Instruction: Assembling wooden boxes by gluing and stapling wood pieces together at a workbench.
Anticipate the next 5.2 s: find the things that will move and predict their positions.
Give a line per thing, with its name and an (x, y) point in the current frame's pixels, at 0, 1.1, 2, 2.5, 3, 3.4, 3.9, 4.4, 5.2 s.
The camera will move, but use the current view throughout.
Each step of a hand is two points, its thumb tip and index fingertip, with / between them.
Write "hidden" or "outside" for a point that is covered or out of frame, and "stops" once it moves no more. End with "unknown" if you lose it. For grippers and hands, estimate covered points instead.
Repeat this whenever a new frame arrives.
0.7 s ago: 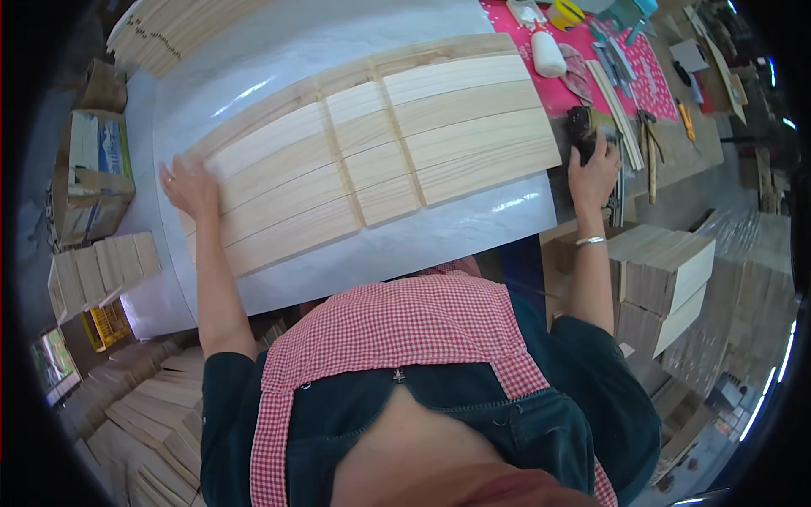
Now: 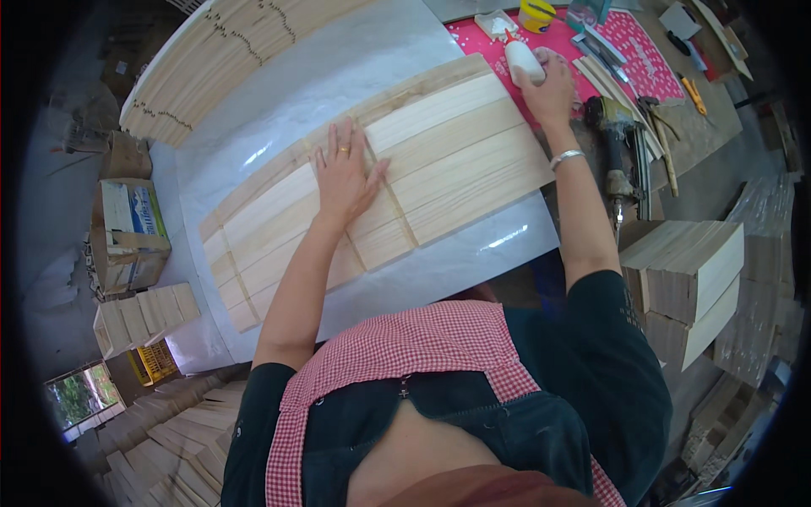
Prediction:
white glue bottle with red nozzle: (522, 61) (528, 68) (563, 108) (594, 158) (601, 185) (582, 150) (556, 104) (531, 65) (391, 99)
right hand: (520, 71)/(542, 55) (534, 59)/(546, 69) (567, 101)/(581, 102) (599, 150)/(611, 149) (607, 177)/(618, 176) (586, 144)/(601, 146) (559, 97)/(576, 100) (532, 56)/(555, 61) (388, 92)/(421, 86)

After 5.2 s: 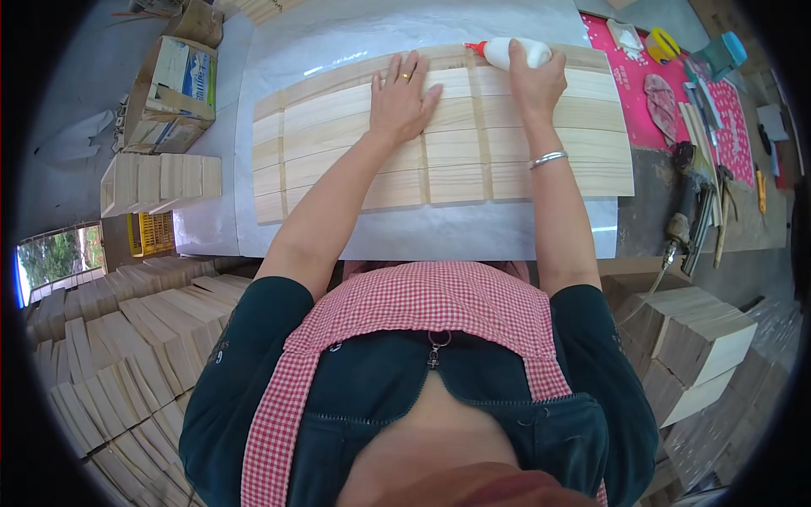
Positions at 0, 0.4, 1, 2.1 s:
white glue bottle with red nozzle: (513, 53) (538, 144) (546, 166) (494, 190)
left hand: (439, 90)/(422, 59) (442, 87)/(420, 55) (400, 196)/(386, 131) (398, 189)/(381, 129)
right hand: (514, 46)/(543, 55) (542, 137)/(569, 140) (545, 161)/(563, 156) (495, 186)/(523, 175)

